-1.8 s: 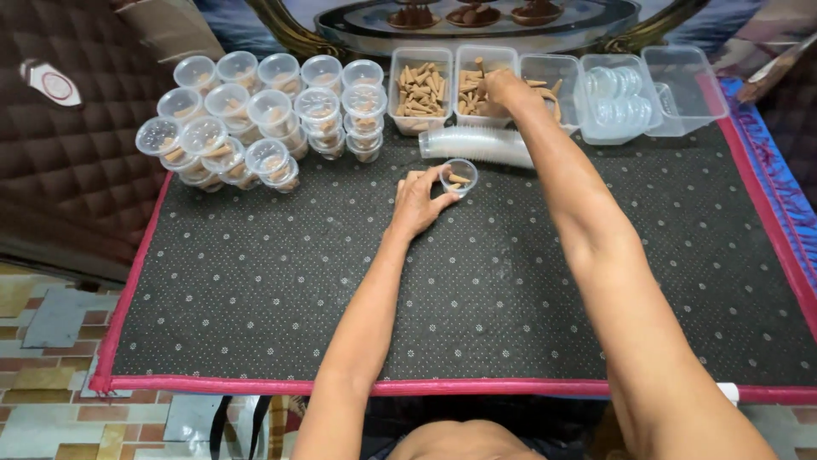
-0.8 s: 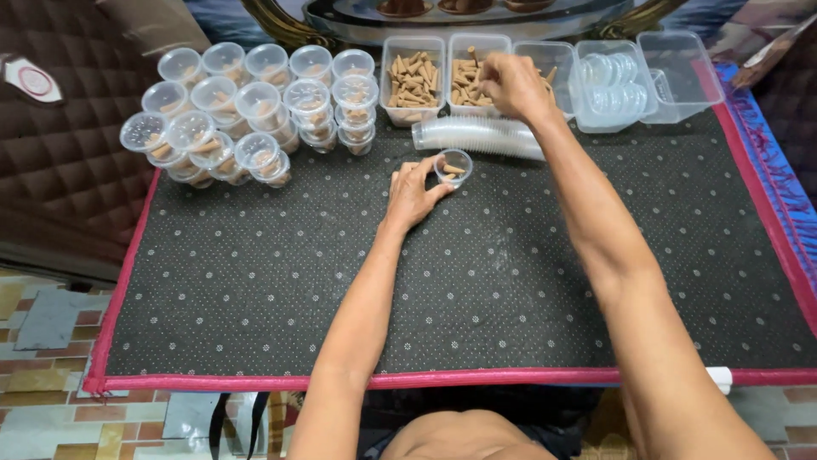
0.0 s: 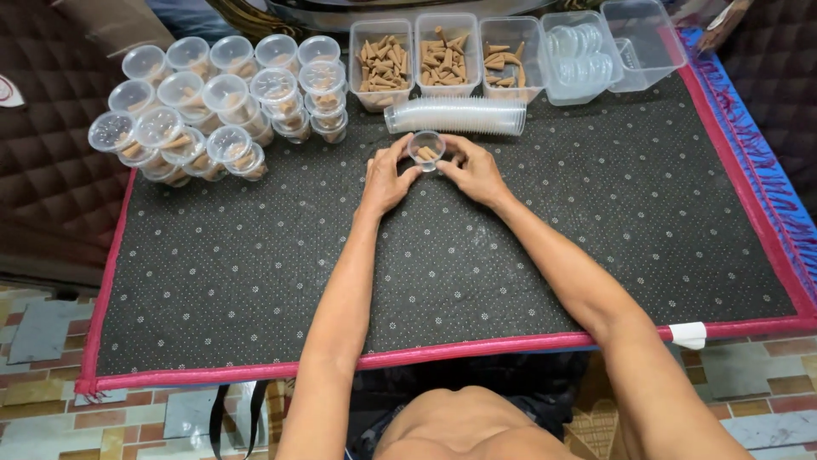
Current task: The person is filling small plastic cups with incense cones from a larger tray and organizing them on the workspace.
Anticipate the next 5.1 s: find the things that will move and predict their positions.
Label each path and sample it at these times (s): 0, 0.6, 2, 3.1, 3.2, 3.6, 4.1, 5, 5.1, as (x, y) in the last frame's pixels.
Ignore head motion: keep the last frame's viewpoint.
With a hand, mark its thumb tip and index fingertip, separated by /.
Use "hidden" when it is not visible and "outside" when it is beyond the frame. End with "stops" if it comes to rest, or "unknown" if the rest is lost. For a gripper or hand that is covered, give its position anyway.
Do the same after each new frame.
small clear plastic cup with incense cones: (426, 151) (425, 153) (377, 150) (416, 163) (418, 162) (425, 162) stops
left hand: (419, 172)/(412, 137) (430, 177)/(416, 142) (387, 169)/(367, 145) (421, 186)/(409, 154) (421, 184)/(408, 152) (414, 178)/(409, 147) (422, 179)/(412, 147) stops
right hand: (437, 166)/(438, 135) (431, 168)/(434, 146) (385, 88)/(369, 98) (430, 155)/(430, 146) (441, 158)/(436, 144) (433, 177)/(440, 143) (431, 179)/(436, 154) stops

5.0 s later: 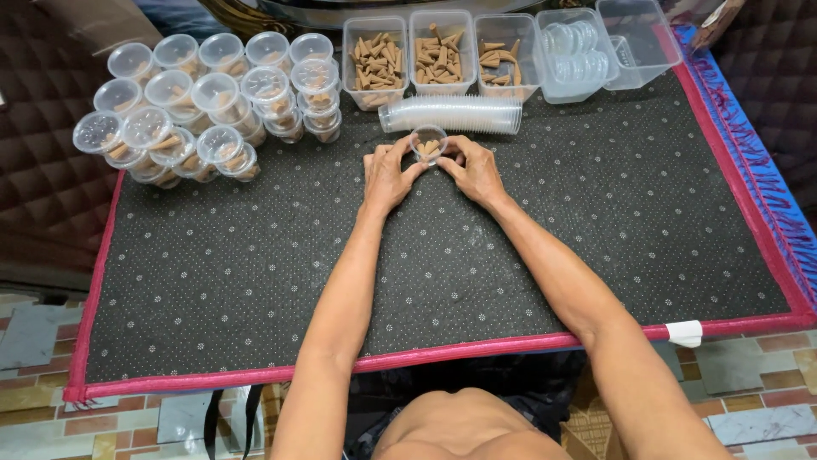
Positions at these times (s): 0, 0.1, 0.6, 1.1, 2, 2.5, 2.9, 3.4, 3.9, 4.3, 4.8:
small clear plastic cup with incense cones: (428, 144) (428, 145) (428, 145) (426, 143) (420, 138) stops
round clear plastic lid: hidden hidden hidden hidden hidden hidden (607, 10) (550, 74) (441, 141) (429, 148) (427, 153)
left hand: (425, 169)/(416, 137) (425, 168)/(416, 137) (424, 169)/(416, 137) (424, 169)/(415, 139) (423, 169)/(415, 137) (423, 165)/(414, 136) (420, 165)/(411, 134) (403, 153)/(396, 124) (434, 153)/(436, 148) (415, 138)/(417, 130) (418, 141)/(421, 135)
right hand: (435, 161)/(438, 143) (436, 162)/(438, 144) (437, 163)/(437, 143) (501, 96)/(495, 91) (578, 43)/(586, 32) (595, 37)/(597, 19) (616, 17)/(617, 11) (544, 66)/(535, 73) (450, 126)/(450, 132) (435, 134)/(428, 124) (435, 138)/(431, 135)

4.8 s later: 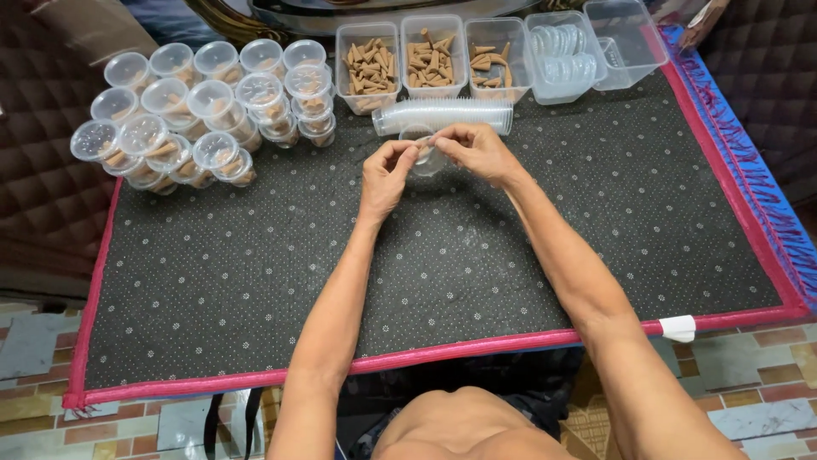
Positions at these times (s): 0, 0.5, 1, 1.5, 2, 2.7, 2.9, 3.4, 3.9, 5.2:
round clear plastic lid: (428, 157) (427, 155) (426, 148) (603, 9) hidden hidden hidden hidden hidden hidden
round clear plastic lid: hidden hidden hidden hidden hidden hidden (559, 38) (580, 23) (584, 25) (439, 146)
left hand: (419, 146)/(421, 140) (412, 145)/(412, 142) (413, 147)/(410, 144) (391, 149)/(394, 151) (392, 151)/(395, 152) (389, 155)/(392, 155) (390, 154)/(393, 154) (389, 153)/(392, 155) (388, 153)/(391, 154) (429, 154)/(432, 146)
right hand: (435, 143)/(431, 139) (437, 144)/(435, 140) (440, 140)/(439, 136) (608, 15)/outside (588, 47)/(572, 45) (564, 51)/(561, 44) (564, 38)/(572, 35) (601, 25)/(602, 15) (592, 26)/(605, 25) (446, 128)/(440, 124)

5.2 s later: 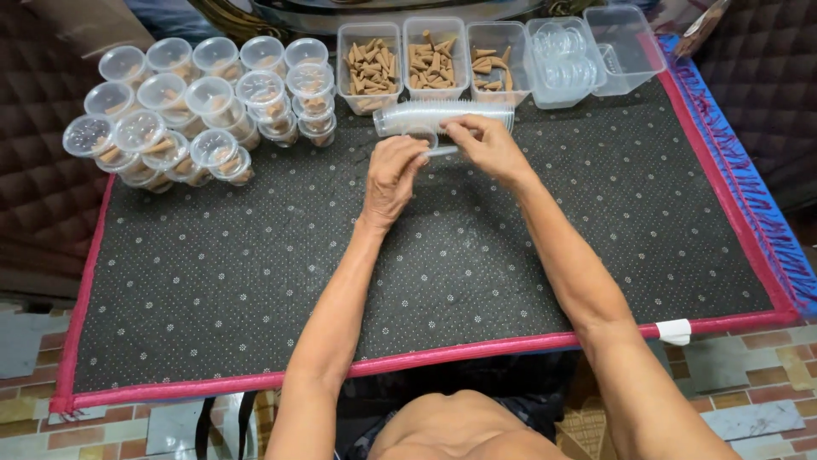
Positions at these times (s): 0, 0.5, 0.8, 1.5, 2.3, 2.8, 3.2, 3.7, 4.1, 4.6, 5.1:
round clear plastic lid: (440, 149) (432, 167) (429, 165) (431, 176) (429, 165) (434, 174) stops
left hand: (430, 158)/(433, 150) (430, 162)/(426, 158) (425, 158)/(422, 155) (426, 164)/(423, 162) (421, 155)/(422, 154) (430, 166)/(427, 163) (428, 163)/(428, 163) (427, 161)/(425, 162) (433, 172)/(430, 169) (428, 165)/(426, 164) (428, 165)/(425, 162)
right hand: (448, 131)/(441, 128) (431, 162)/(427, 159) (437, 160)/(430, 157) (425, 163)/(421, 162) (437, 151)/(436, 154) (428, 159)/(423, 157) (434, 156)/(429, 155) (441, 159)/(436, 158) (428, 167)/(426, 167) (443, 158)/(439, 156) (436, 159)/(432, 159)

